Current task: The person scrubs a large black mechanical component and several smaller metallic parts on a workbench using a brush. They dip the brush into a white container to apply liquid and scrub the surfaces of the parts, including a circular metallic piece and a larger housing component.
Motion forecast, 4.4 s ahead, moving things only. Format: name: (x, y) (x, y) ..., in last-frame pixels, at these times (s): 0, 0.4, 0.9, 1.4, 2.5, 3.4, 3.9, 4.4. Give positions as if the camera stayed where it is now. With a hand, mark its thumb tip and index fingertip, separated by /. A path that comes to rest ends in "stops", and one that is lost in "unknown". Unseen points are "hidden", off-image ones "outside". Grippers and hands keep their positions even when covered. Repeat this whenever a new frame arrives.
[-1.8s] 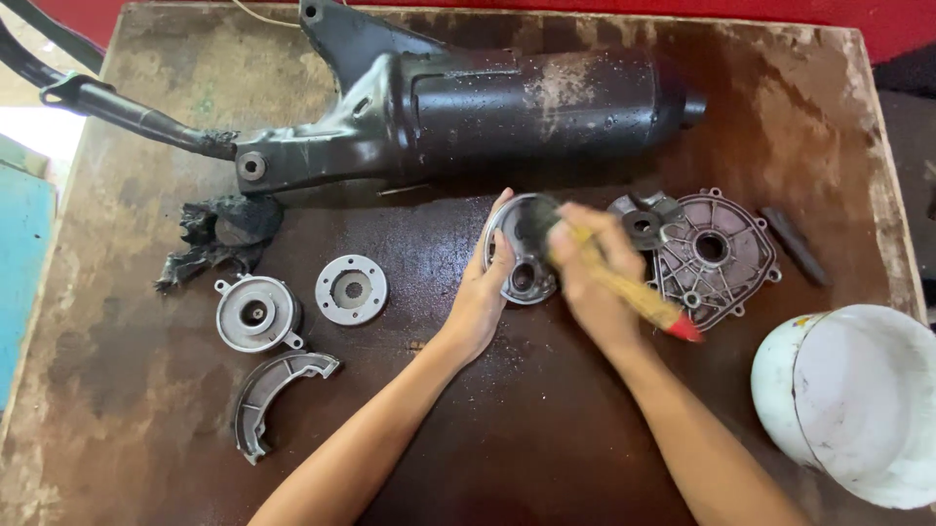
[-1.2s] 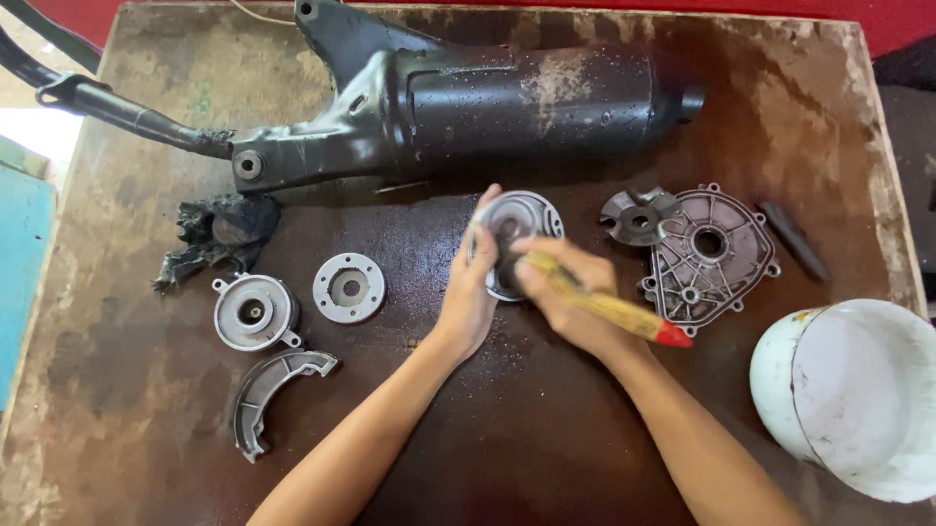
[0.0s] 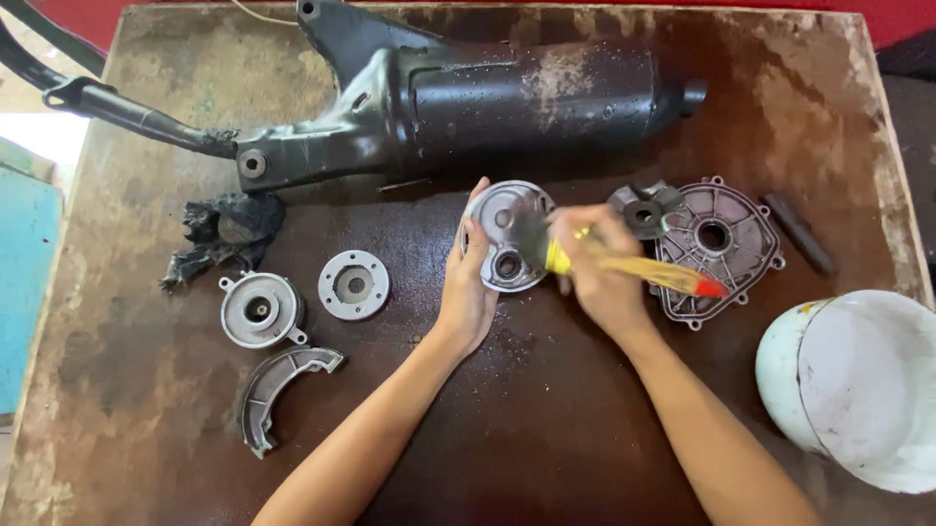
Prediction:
yellow brush with red tip: (611, 263) (612, 284) (617, 287) (629, 258) (622, 260) (601, 284) (607, 297) (597, 289)
round domed metal gear cover: (509, 235) (501, 232) (500, 229) (502, 226) (500, 230) (512, 235) (498, 245) (484, 246)
left hand: (467, 217)/(486, 185) (461, 215)/(478, 179) (457, 217)/(468, 177) (454, 216)/(471, 177) (449, 220)/(465, 180) (473, 224)/(485, 183) (479, 216)/(478, 187) (405, 212)/(494, 185)
right hand: (547, 239)/(544, 233) (561, 236)/(559, 224) (553, 241)/(550, 236) (560, 232)/(557, 231) (550, 240)/(548, 237) (543, 236)/(541, 216) (550, 263)/(539, 246) (545, 247)/(544, 230)

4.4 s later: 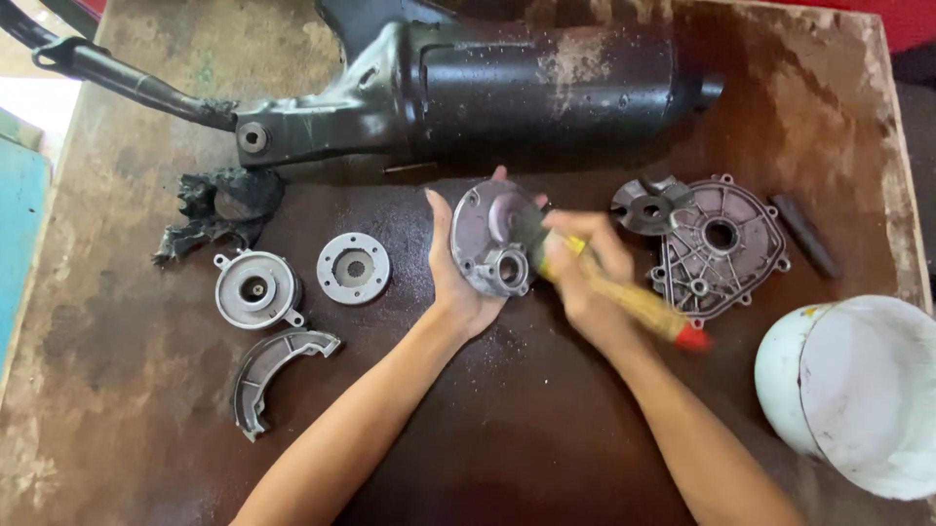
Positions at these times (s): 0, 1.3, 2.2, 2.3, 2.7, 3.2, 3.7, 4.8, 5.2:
yellow brush with red tip: (611, 286) (619, 276) (640, 271) (618, 281) (619, 289) (616, 284) (638, 261) (624, 275) (625, 257)
round domed metal gear cover: (497, 237) (511, 243) (525, 251) (523, 249) (498, 230) (492, 224) (505, 233) (500, 242) (504, 243)
left hand: (419, 197)/(511, 175) (474, 206)/(532, 179) (498, 211)/(553, 184) (489, 209)/(545, 178) (451, 190)/(504, 161) (439, 186)/(498, 161) (451, 192)/(507, 172) (457, 198)/(512, 180) (459, 199)/(515, 180)
right hand: (561, 241)/(560, 224) (572, 235)/(572, 223) (568, 225)/(572, 214) (564, 232)/(565, 219) (560, 242)/(557, 237) (557, 244)/(551, 242) (581, 227)/(574, 225) (565, 243)/(560, 238) (564, 241)/(557, 239)

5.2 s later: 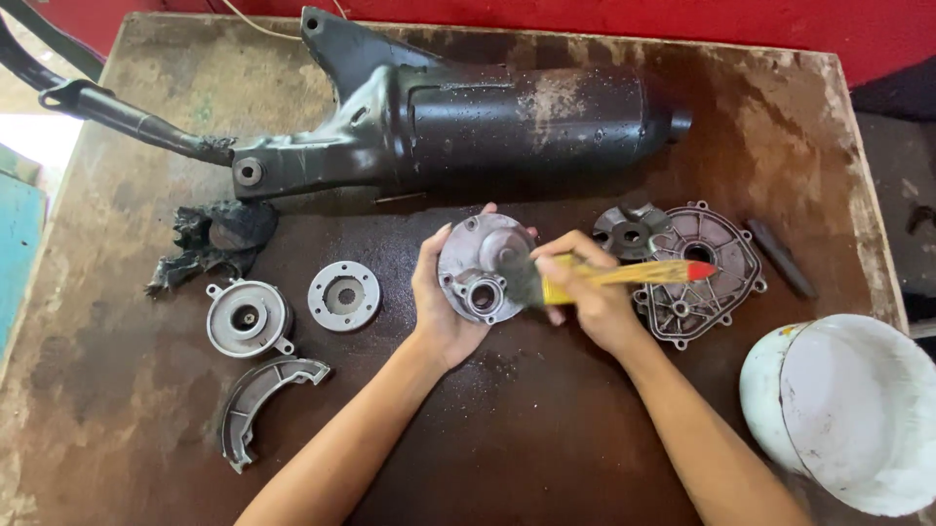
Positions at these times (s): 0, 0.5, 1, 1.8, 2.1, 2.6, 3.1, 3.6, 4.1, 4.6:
yellow brush with red tip: (603, 278) (598, 284) (594, 286) (600, 285) (608, 271) (601, 279) (592, 290) (591, 289) (589, 293) (598, 291)

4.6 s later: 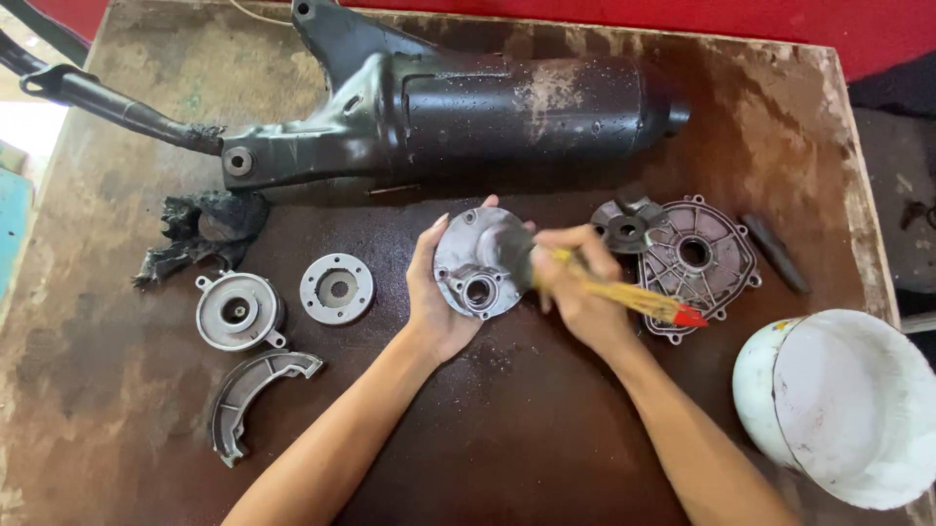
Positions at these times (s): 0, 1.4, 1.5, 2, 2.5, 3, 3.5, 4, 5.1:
yellow brush with red tip: (597, 286) (600, 268) (601, 278) (617, 272) (609, 274) (609, 275) (606, 263) (584, 236) outside
round domed metal gear cover: (483, 262) (488, 264) (487, 263) (489, 262) (479, 255) (474, 255) (481, 256) (502, 266) (516, 263)
left hand: (441, 215)/(498, 199) (444, 217)/(502, 200) (448, 220)/(504, 202) (446, 217)/(500, 202) (429, 215)/(483, 194) (420, 217)/(476, 195) (430, 214)/(486, 193) (449, 214)/(519, 207) (465, 206)/(530, 207)
right hand: (543, 252)/(541, 244) (543, 247)/(537, 236) (549, 244)/(544, 234) (557, 241)/(555, 234) (548, 250)/(544, 248) (543, 253)/(537, 250) (545, 240)/(539, 235) (499, 225)/(497, 212) (868, 322)/(859, 315)

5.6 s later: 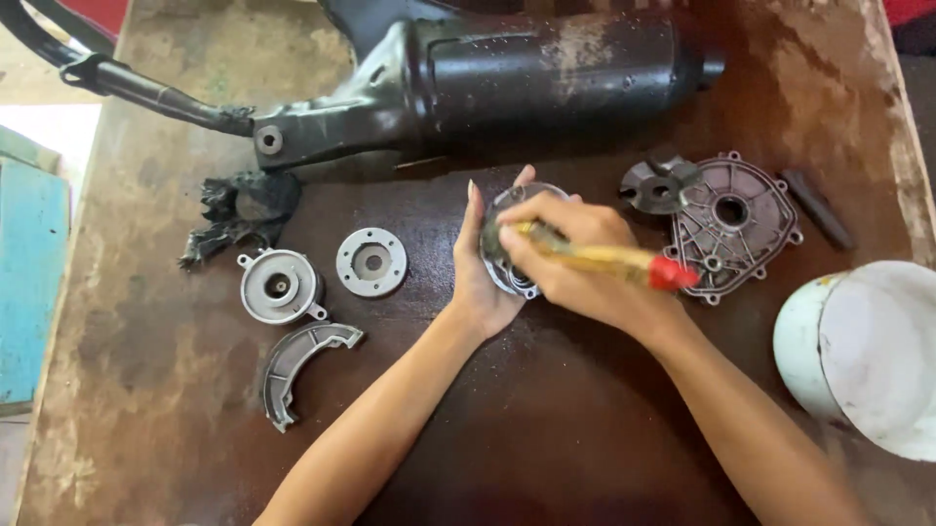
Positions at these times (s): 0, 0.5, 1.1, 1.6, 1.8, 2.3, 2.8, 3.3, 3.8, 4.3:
yellow brush with red tip: (585, 256) (600, 216) (650, 204) (634, 240) (640, 241) (643, 241) (639, 243) (631, 251) (623, 253) (617, 254)
round domed metal gear cover: (526, 240) (523, 235) (524, 223) (497, 205) (501, 209) (505, 213) (505, 213) (502, 216) (500, 219) (496, 220)
left hand: (469, 187)/(538, 171) (467, 178)/(538, 166) (467, 177)/(524, 155) (435, 173)/(485, 148) (443, 176)/(492, 150) (451, 175)/(495, 147) (453, 175)/(494, 148) (450, 177)/(492, 152) stops
right hand: (510, 239)/(505, 224) (517, 221)/(509, 210) (577, 168)/(575, 164) (573, 200)/(573, 197) (584, 201)/(579, 201) (584, 203)/(579, 200) (575, 213)/(568, 215) (560, 226)/(554, 227) (551, 247)/(543, 242) (543, 250)/(535, 248)

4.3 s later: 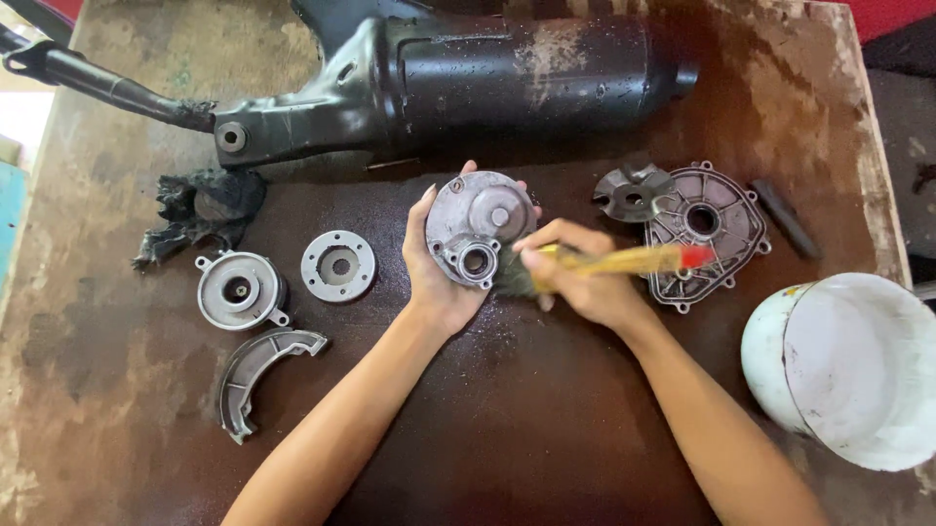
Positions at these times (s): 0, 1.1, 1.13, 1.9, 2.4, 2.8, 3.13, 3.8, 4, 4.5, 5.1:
yellow brush with red tip: (600, 264) (603, 263) (611, 254) (694, 253) (599, 256) (461, 266) (492, 261) (903, 311) (888, 324) (615, 304) (597, 271)
round domed metal gear cover: (480, 229) (479, 227) (480, 223) (521, 228) (493, 218) stops
small metal disc with holes: (338, 266) (338, 266) (338, 266) (338, 266) (338, 266) (350, 248) (369, 251) (541, 284) (522, 269) (511, 258) (500, 248)
left hand: (428, 185)/(477, 158) (428, 188)/(483, 164) (427, 188)/(482, 164) (580, 264)/(583, 203) (495, 265)/(494, 208) (377, 279)/(355, 246) (395, 273)/(363, 235) (531, 253)/(562, 250) (506, 240)/(539, 230) (483, 214)/(525, 197) (476, 210)/(513, 186)
right hand: (527, 258)/(518, 256) (535, 251)/(529, 249) (544, 239)/(538, 235) (668, 199)/(659, 191) (565, 218)/(563, 215) (392, 250)/(394, 243) (423, 237)/(424, 231) (821, 286)/(840, 280) (807, 311)/(823, 308) (543, 267)/(548, 257) (549, 220)/(554, 217)

